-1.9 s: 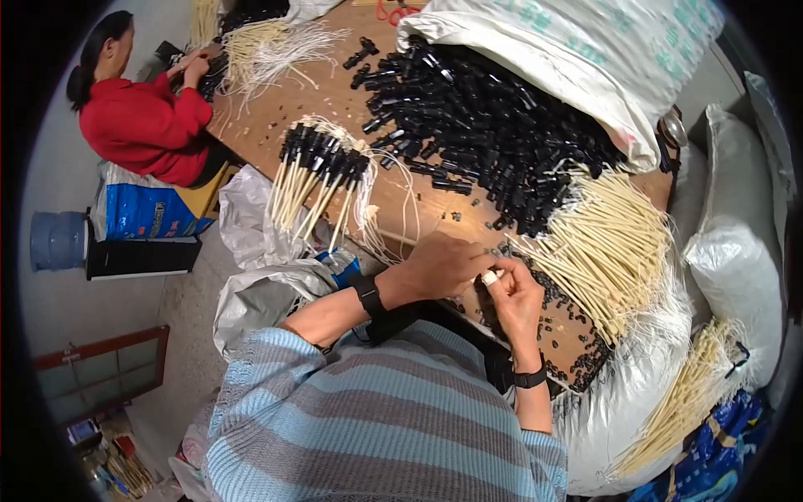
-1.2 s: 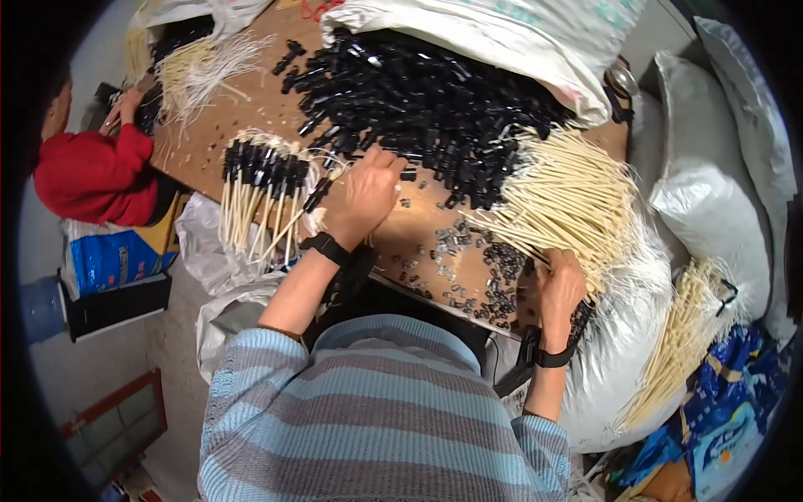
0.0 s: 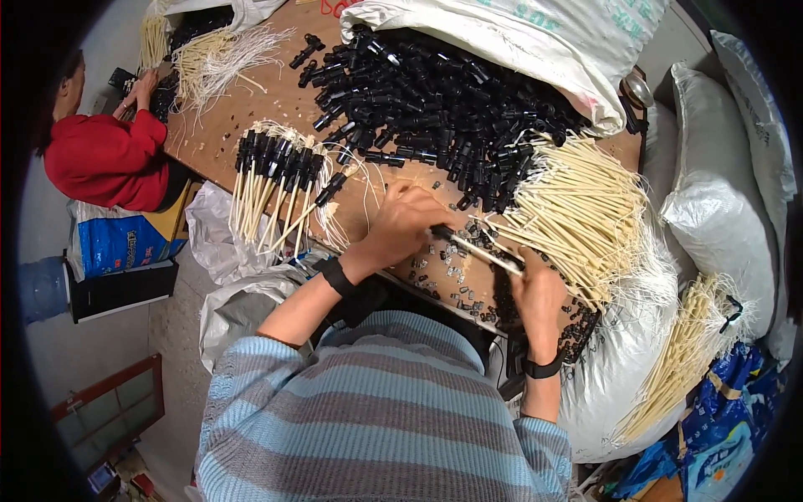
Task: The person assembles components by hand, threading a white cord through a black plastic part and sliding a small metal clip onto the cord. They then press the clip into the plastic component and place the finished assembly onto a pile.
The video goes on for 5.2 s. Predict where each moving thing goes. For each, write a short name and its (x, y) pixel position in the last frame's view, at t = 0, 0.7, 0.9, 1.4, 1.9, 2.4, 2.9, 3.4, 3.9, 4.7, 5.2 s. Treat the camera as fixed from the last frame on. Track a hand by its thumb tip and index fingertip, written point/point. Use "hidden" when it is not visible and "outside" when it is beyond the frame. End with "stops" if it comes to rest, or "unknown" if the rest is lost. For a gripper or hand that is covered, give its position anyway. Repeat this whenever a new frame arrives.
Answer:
black plastic fitting: (442, 232) (444, 237) (443, 236) (449, 235) (448, 241) (451, 260) (449, 268) (440, 276) (452, 259) (459, 247) (460, 250)
cream stick with white cord: (484, 255) (423, 240) (416, 234) (423, 239) (414, 235) (415, 249) (422, 251) (428, 254) (434, 256) (433, 251) (433, 248)
left hand: (432, 229)/(454, 226) (435, 250)/(451, 233) (423, 244)/(446, 227) (443, 246)/(460, 227) (430, 246)/(449, 229) (431, 262)/(462, 240) (441, 254)/(448, 252) (436, 263)/(444, 264) (422, 207)/(422, 197) (448, 253)/(462, 241) (450, 240)/(464, 228)
right hand: (512, 270)/(518, 252) (459, 264)/(460, 252) (475, 256)/(471, 246) (468, 259)/(467, 253) (475, 257)/(473, 246) (465, 267)/(459, 252) (458, 265)/(457, 252) (451, 270)/(445, 264) (470, 261)/(467, 255) (473, 249)/(473, 244) (473, 256)/(471, 250)

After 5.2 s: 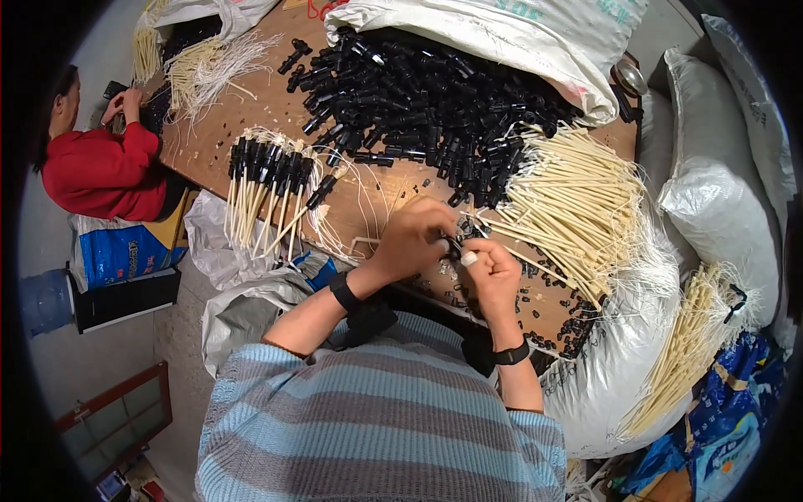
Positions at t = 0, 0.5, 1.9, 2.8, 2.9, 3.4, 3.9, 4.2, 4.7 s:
black plastic fitting: (452, 247) (442, 248) (322, 191) stops
cream stick with white cord: (424, 246) (410, 246) (307, 211) stops
black plastic fitting: (375, 159) (375, 159) (415, 192) (413, 207) (418, 212) (422, 218) (426, 225) (437, 232) (439, 242)
cream stick with white cord: hidden hidden (487, 263) (460, 228) (457, 230) (424, 251) (418, 227) (428, 236) (411, 238)
left hand: (441, 238)/(454, 225) (432, 255)/(445, 237) (408, 200)/(420, 183) (406, 217)/(432, 203) (411, 219)/(437, 208) (464, 275)/(482, 269) (429, 238)/(435, 220) (436, 253)/(446, 235) (423, 245)/(445, 228)
right hand: (465, 253)/(463, 247) (469, 271)/(459, 247) (506, 253)/(508, 245) (493, 258)/(489, 245) (490, 259)/(487, 246) (473, 256)/(477, 246) (453, 262)/(463, 253) (444, 264)/(455, 260) (464, 253)/(462, 244)

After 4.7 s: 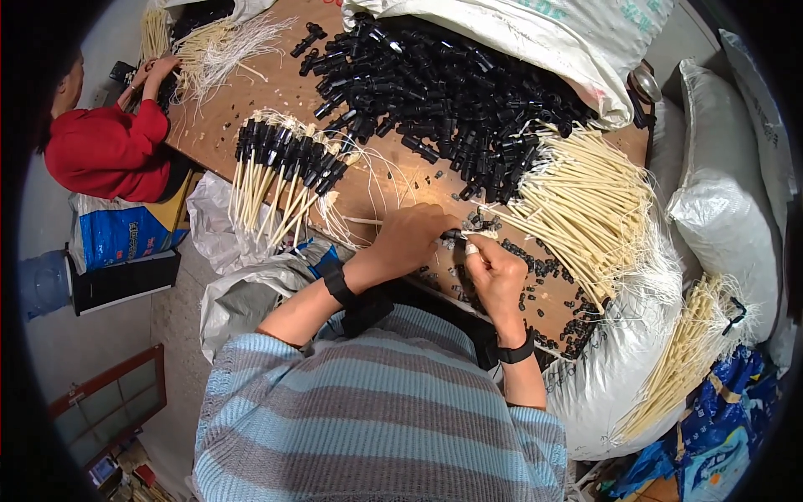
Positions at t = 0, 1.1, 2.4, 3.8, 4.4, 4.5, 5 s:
black plastic fitting: (449, 235) hidden (463, 239) (428, 208) (330, 178) stops
cream stick with white cord: (422, 230) hidden (439, 230) (402, 209) (313, 198) stops
black plastic fitting: (420, 148) (420, 148) (420, 148) hidden hidden hidden (432, 191)
cream stick with white cord: hidden hidden hidden hidden (521, 226) (523, 235) (474, 215)
left hand: (432, 237)/(455, 221) (447, 237)/(456, 235) (453, 237)/(468, 228) (407, 211)/(415, 200) (421, 161)/(432, 144) (420, 162)/(433, 146) (424, 200)/(442, 190)
right hand: (474, 248)/(472, 238) (463, 252)/(460, 246) (474, 240)/(476, 235) (462, 228)/(474, 203) (544, 244)/(545, 236) (549, 246)/(550, 238) (499, 244)/(497, 231)

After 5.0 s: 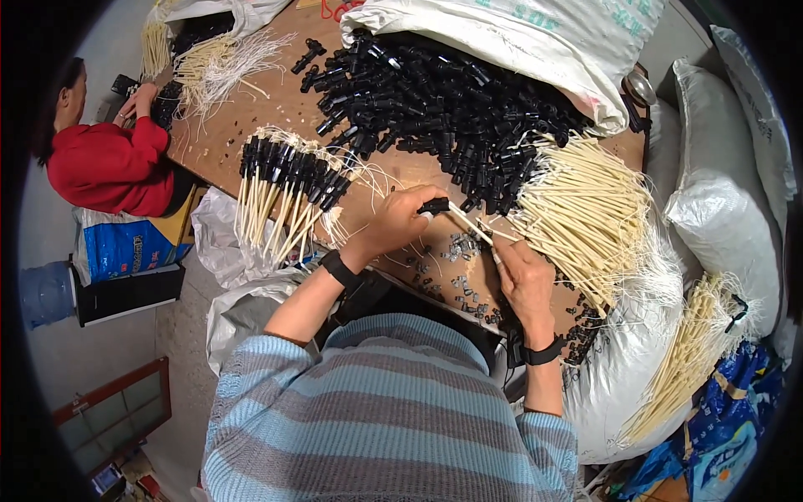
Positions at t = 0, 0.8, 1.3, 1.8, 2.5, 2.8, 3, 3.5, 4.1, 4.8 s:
black plastic fitting: (433, 206) (443, 219) (448, 236) (450, 254) (457, 255) (460, 256) (468, 254) (462, 244) (464, 244) (447, 244)
cream stick with white cord: (474, 227) (430, 227) (422, 233) (426, 249) (437, 258) (442, 262) (451, 254) (440, 240) (437, 246) (431, 245)
left hand: (425, 214)/(443, 204) (438, 234)/(444, 221) (434, 244)/(454, 227) (439, 259)/(467, 242) (449, 259)/(457, 258) (449, 240)/(457, 231) (449, 202)/(457, 192) (463, 245)/(470, 236) (458, 243)/(464, 234) (454, 267)/(466, 250)
right hand: (500, 255)/(497, 242) (478, 265)/(479, 253) (479, 252)/(477, 246) (464, 261)/(464, 251) (465, 266)/(463, 260) (475, 259)/(473, 252) (484, 258)/(481, 253) (476, 248)/(470, 243) (473, 251)/(473, 248) (473, 258)/(478, 258)

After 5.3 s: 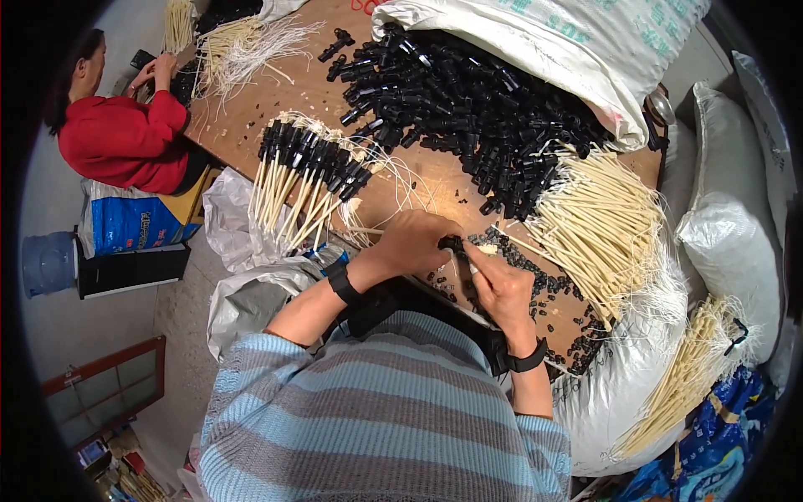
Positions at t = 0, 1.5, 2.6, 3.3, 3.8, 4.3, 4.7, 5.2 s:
black plastic fitting: (450, 243) (356, 185) (356, 185) (356, 185) (356, 185) hidden hidden hidden
cream stick with white cord: (424, 240) (338, 204) (338, 204) (338, 204) (338, 204) hidden hidden hidden
black plastic fitting: hidden (468, 204) (450, 209) (471, 238) (476, 252) (475, 262) (474, 272) (470, 270)
cream stick with white cord: (529, 247) (532, 233) (434, 215) (441, 233) (440, 245) (447, 251) (453, 268) (451, 268)
left hand: (446, 249)/(458, 236) (461, 212)/(474, 201) (455, 227)/(462, 214) (456, 243)/(476, 228) (462, 253)/(482, 239) (466, 255)/(481, 249) (418, 221)/(432, 212) (442, 245)/(456, 241)
right hand: (478, 266)/(469, 244) (543, 264)/(545, 255) (540, 271)/(545, 271) (494, 258)/(495, 246) (489, 263)/(487, 249) (487, 263)/(487, 252) (492, 271)/(488, 266) (487, 269)/(481, 269)

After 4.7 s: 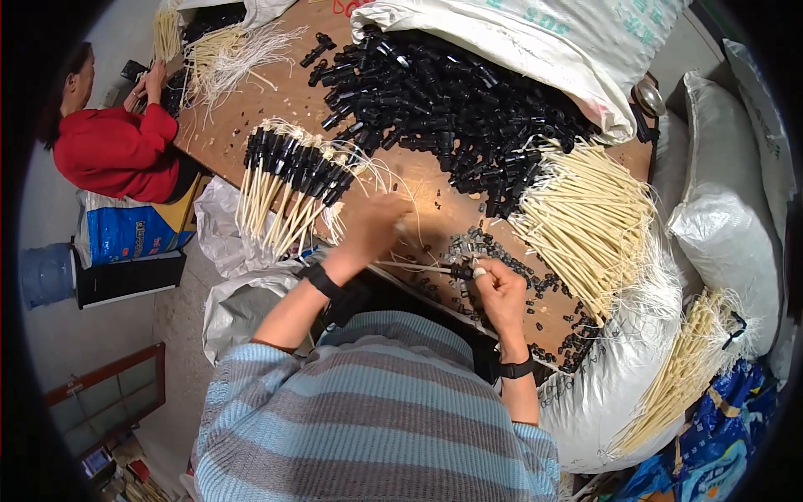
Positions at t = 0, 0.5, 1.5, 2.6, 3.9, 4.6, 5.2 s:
black plastic fitting: (459, 271) (456, 270) (459, 271) (477, 258) (335, 191) stops
cream stick with white cord: (437, 269) (435, 268) (437, 269) (445, 249) (318, 210) stops
black plastic fitting: hidden hidden hidden hidden hidden (461, 205) (440, 216)
cream stick with white cord: hidden hidden hidden hidden hidden (522, 254) (490, 259)
left hand: (400, 222)/(414, 213) (426, 245)/(439, 241) (427, 218)/(441, 213) (462, 262)/(478, 247) (456, 205)/(467, 188) (456, 210)/(468, 194) (441, 227)/(451, 210)
right hand: (477, 270)/(472, 264) (472, 268)/(466, 268) (474, 268)/(468, 269) (500, 256)/(494, 248) (535, 260)/(539, 253) (525, 259)/(526, 245) (484, 255)/(483, 242)

